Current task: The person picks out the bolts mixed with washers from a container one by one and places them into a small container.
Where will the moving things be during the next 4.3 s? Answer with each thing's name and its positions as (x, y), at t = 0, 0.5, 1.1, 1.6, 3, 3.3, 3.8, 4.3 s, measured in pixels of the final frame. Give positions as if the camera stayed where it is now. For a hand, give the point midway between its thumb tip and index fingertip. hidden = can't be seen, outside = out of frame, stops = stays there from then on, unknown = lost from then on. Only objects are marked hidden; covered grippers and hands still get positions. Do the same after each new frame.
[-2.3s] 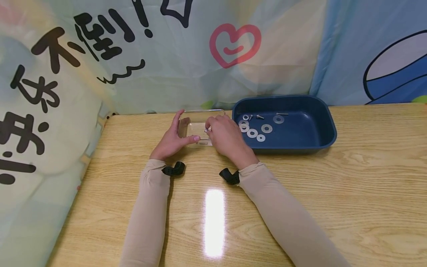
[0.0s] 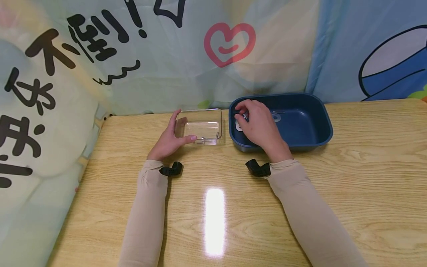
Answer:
right hand: (249, 114) (253, 113) (260, 114) (264, 115) (268, 122) (268, 122) (267, 120) (266, 116)

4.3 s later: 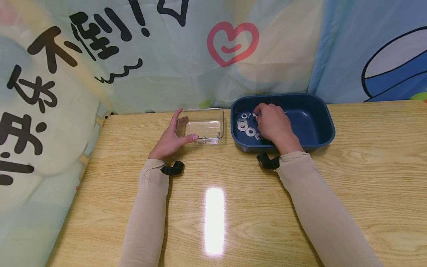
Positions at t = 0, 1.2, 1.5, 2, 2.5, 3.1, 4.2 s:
thick silver bolt: (256, 116) (246, 112) (240, 113) (232, 117) (223, 120) (216, 122) (213, 128)
right hand: (268, 116) (259, 113) (253, 114) (246, 117) (237, 120) (229, 123) (228, 128)

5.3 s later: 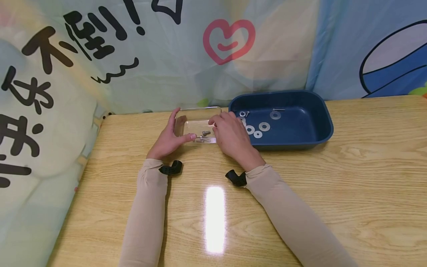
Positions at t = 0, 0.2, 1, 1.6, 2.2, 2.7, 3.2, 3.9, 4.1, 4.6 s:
right hand: (225, 127) (224, 127) (232, 118) (243, 112) (251, 110) (255, 111) (258, 110) (258, 114) (258, 116) (259, 119)

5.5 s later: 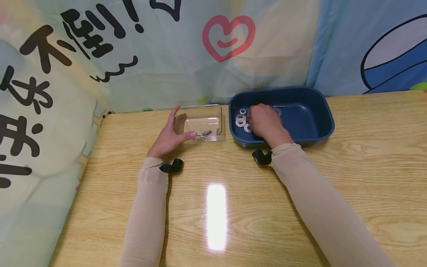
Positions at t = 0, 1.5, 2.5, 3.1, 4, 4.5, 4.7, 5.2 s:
short silver bolt: (248, 119) (243, 115) (235, 113) (228, 115) (216, 119) (214, 122) stops
right hand: (262, 119) (256, 115) (248, 114) (241, 116) (230, 120) (227, 123) stops

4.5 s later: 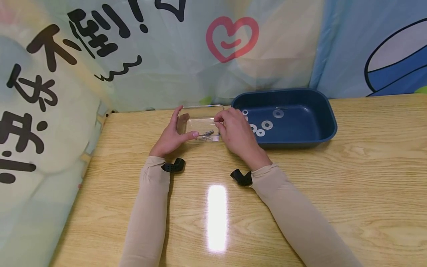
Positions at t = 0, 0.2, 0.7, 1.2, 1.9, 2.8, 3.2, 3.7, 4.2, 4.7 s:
short silver bolt: (216, 122) (216, 123) (215, 125) (215, 126) (206, 126) stops
right hand: (229, 124) (229, 124) (229, 127) (229, 127) (228, 126) (238, 117) (243, 114) (248, 113) (254, 111) (266, 108)

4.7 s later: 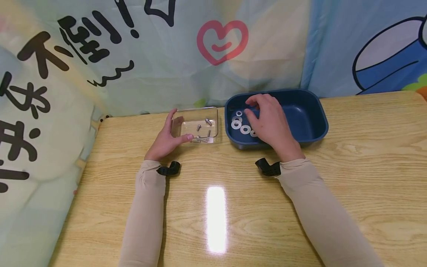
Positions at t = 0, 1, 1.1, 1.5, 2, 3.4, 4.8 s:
long thin silver bolt: (274, 108) (274, 108) (274, 108) (274, 108) (274, 108) (272, 119) hidden
right hand: (258, 109) (276, 108) (276, 108) (278, 111) (279, 112) (282, 120) (283, 126)

